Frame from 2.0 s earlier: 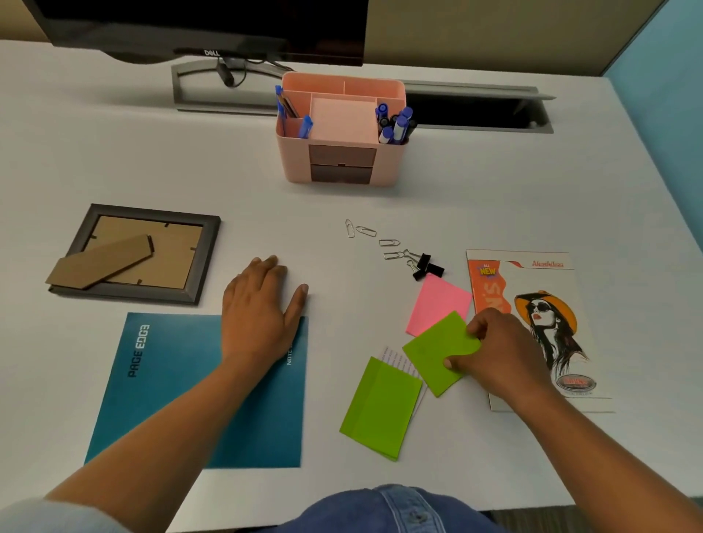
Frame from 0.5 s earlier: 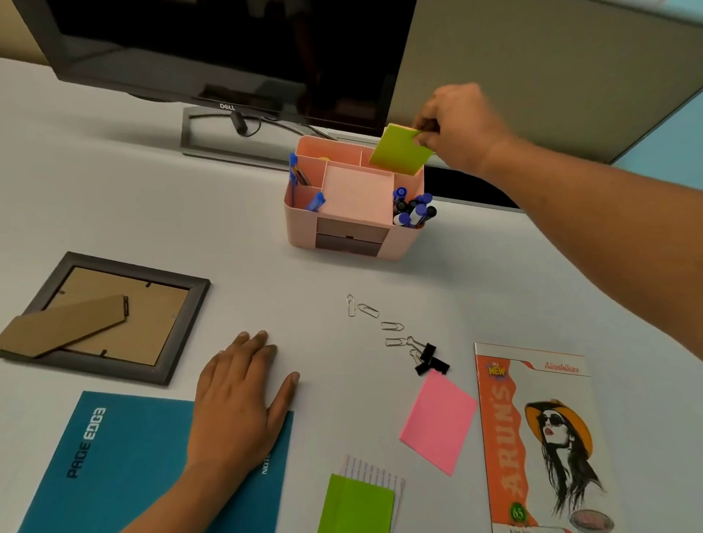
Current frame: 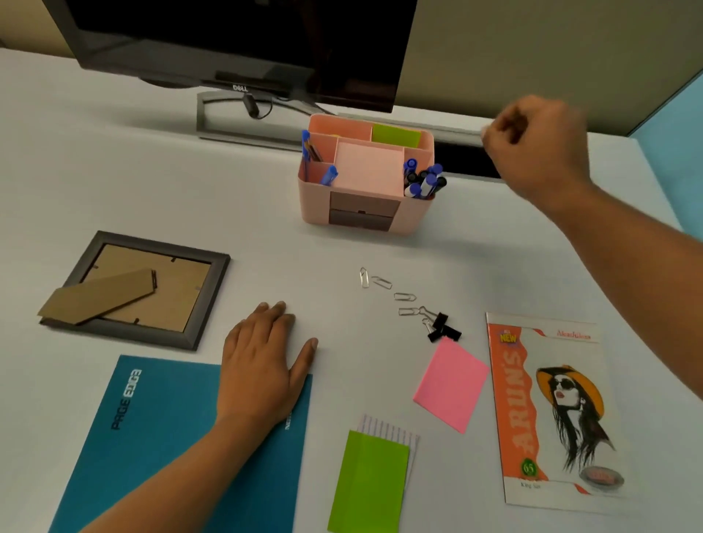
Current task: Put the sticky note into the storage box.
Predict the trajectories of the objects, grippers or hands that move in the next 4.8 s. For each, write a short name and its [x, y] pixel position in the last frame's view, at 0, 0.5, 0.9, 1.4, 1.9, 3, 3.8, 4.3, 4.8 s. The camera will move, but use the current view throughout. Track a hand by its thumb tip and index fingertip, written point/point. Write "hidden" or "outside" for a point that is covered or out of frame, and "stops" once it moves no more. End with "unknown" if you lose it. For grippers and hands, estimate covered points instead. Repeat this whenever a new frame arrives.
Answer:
green sticky note pad: [369, 484] [369, 484] [358, 403] [350, 383] [361, 390] [402, 116] [412, 128] [388, 130] [388, 130]
pink sticky note pad: [451, 385] [451, 385] [451, 385] [451, 385] [451, 385] [451, 385] [451, 385] [451, 385] [444, 366]
white printed label sheet: [391, 433] [391, 433] [370, 365] [356, 343] [363, 370] stops
right hand: [488, 127]/[494, 134] [380, 456]/[391, 410] [362, 453]/[373, 357] [354, 421]/[362, 329] [364, 374]/[367, 369] [425, 94]/[411, 94] [443, 122]/[435, 115] [459, 171]/[458, 166] [432, 375]/[474, 352]

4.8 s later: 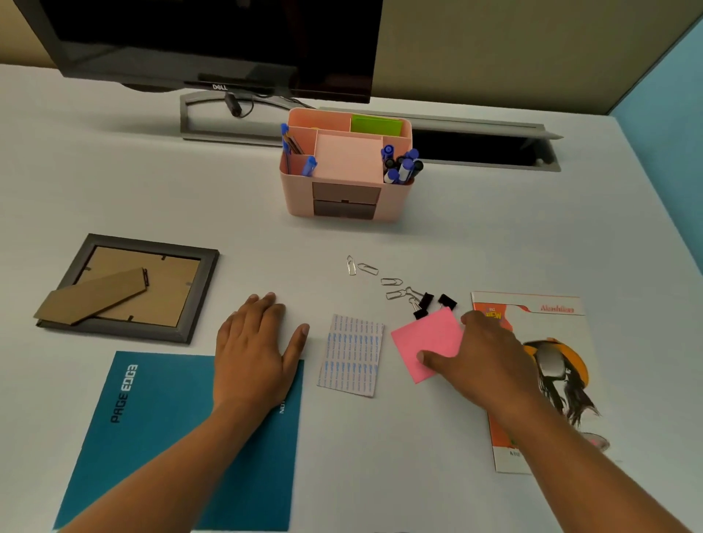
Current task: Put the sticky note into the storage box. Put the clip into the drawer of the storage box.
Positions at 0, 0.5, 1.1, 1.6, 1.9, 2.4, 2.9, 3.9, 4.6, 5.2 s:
pink sticky note pad: [428, 343] [432, 352] [429, 107] [381, 109] [381, 123] stops
white printed label sheet: [351, 355] [351, 355] [351, 355] [351, 355] [351, 355] [351, 355] [342, 353] [387, 83] [383, 129] [383, 129]
right hand: [420, 354]/[460, 330] [440, 354]/[454, 343] [480, 85]/[465, 70] [402, 73]/[390, 78] [401, 85]/[397, 80] [369, 331]/[373, 305] [347, 366]/[360, 311] [415, 49]/[407, 49] [418, 106]/[405, 108] [490, 310]/[476, 292]

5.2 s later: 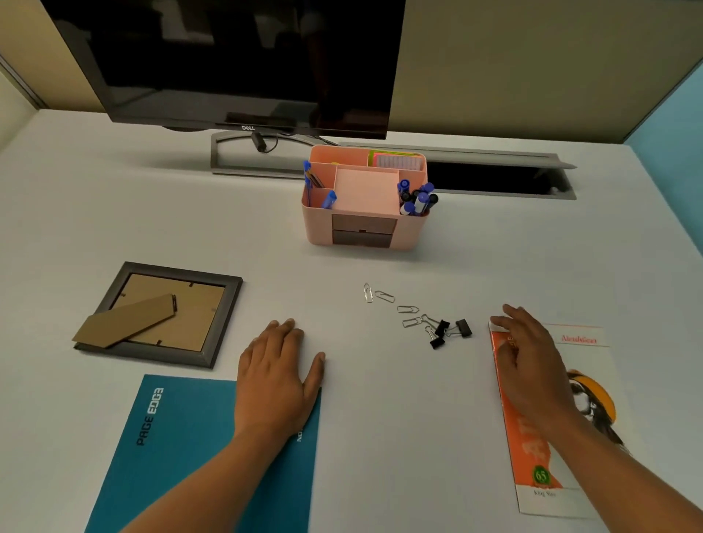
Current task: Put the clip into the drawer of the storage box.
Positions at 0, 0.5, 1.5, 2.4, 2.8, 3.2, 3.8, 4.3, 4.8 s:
translucent organizer drawer: [364, 224] [364, 224] [364, 224] [365, 243] stops
black binder clip: [437, 342] [437, 342] [437, 342] [437, 342] [437, 342] [438, 342] [437, 344] [416, 369] [390, 273]
left hand: [320, 354]/[299, 335] [324, 354]/[301, 335] [383, 235]/[374, 233] [375, 245]/[377, 260] [370, 247]/[373, 264] [437, 345]/[432, 337] [440, 339]/[426, 344] [423, 367]/[407, 367] [401, 272]/[386, 278]
right hand: [507, 339]/[493, 320] [507, 353]/[506, 330] stops

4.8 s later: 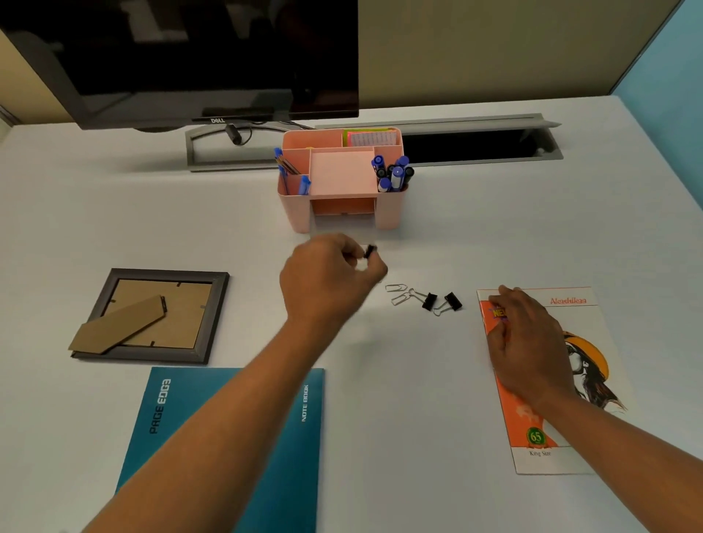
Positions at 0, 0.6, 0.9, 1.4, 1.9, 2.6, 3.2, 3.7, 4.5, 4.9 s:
black binder clip: [369, 252] [349, 227] stops
black binder clip: [453, 301] [453, 301] [453, 301] [454, 293] [348, 216] [322, 221] stops
black binder clip: [428, 301] [428, 301] [428, 301] [428, 301] [428, 301] [428, 301] [428, 300] [356, 225] [335, 221] [335, 221]
left hand: [378, 250]/[364, 257] [344, 244]/[330, 235] [327, 320]/[309, 310] [329, 321]/[312, 311] [328, 319]/[311, 310] [319, 322]/[311, 311] stops
right hand: [496, 321]/[496, 297] [495, 319]/[492, 299] [471, 323]/[460, 294] [454, 304]/[449, 289] [344, 219]/[349, 208] [399, 236]/[395, 235] [428, 307]/[428, 297] [355, 233]/[363, 226] [345, 255]/[344, 247] [343, 268]/[342, 244]

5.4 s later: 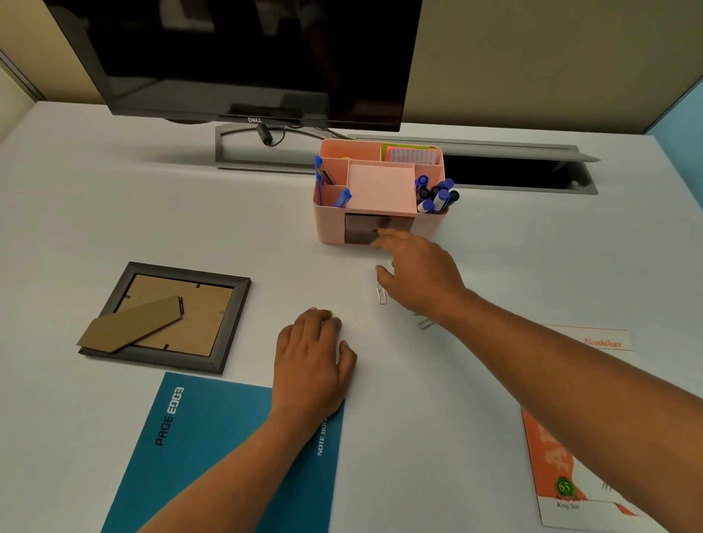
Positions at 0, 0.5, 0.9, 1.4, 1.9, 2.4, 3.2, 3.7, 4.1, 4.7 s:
translucent organizer drawer: [361, 237] [371, 236] [371, 265] stops
silver paper clip: [426, 324] [426, 324] [426, 324] [426, 324] [428, 330] [426, 347] [387, 293] [361, 263] [360, 266] [357, 270]
silver paper clip: [422, 312] [422, 312] [422, 312] [422, 312] [422, 312] [422, 312] [422, 312] [422, 312] [422, 311] [403, 298]
left hand: [341, 342]/[334, 327] [341, 343]/[334, 327] [343, 343]/[335, 328] [361, 340]/[339, 325] [402, 329]/[394, 308] [412, 331]/[406, 305] [386, 287]/[388, 290] [357, 259]/[358, 257] [359, 284]/[364, 280] [377, 315]/[378, 307]
right hand: [374, 264]/[374, 236] [365, 279]/[367, 249] [362, 307]/[366, 285] [447, 322]/[442, 305] [440, 329]/[434, 328] [424, 345]/[434, 339] [416, 310]/[418, 292] [431, 309]/[434, 291] [425, 314]/[427, 309] [404, 303]/[408, 301]

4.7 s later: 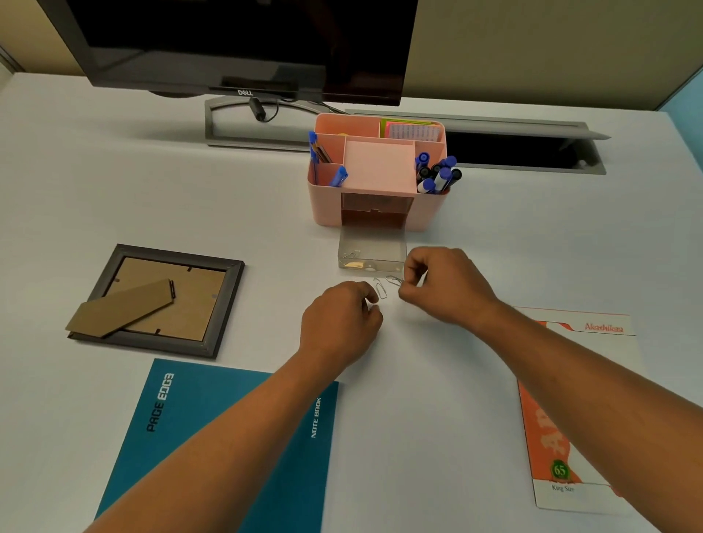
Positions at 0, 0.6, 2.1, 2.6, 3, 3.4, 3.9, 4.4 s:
silver paper clip: [401, 282] [403, 263] [382, 255] [382, 255] [382, 255] [382, 255] [382, 255] hidden
silver paper clip: [380, 289] [381, 297] [369, 247] stops
silver paper clip: [393, 281] [393, 281] [393, 281] [399, 281] [400, 280] [401, 283] [381, 293] [373, 238]
left hand: [374, 299]/[376, 291] [386, 304]/[391, 291] [342, 296]/[333, 287] stops
right hand: [402, 288]/[407, 286] [405, 264]/[405, 262] [405, 254]/[408, 256] [401, 283]/[409, 279] [400, 280]/[405, 279] [397, 287]/[409, 283] [386, 304]/[390, 302] [374, 235]/[370, 232]

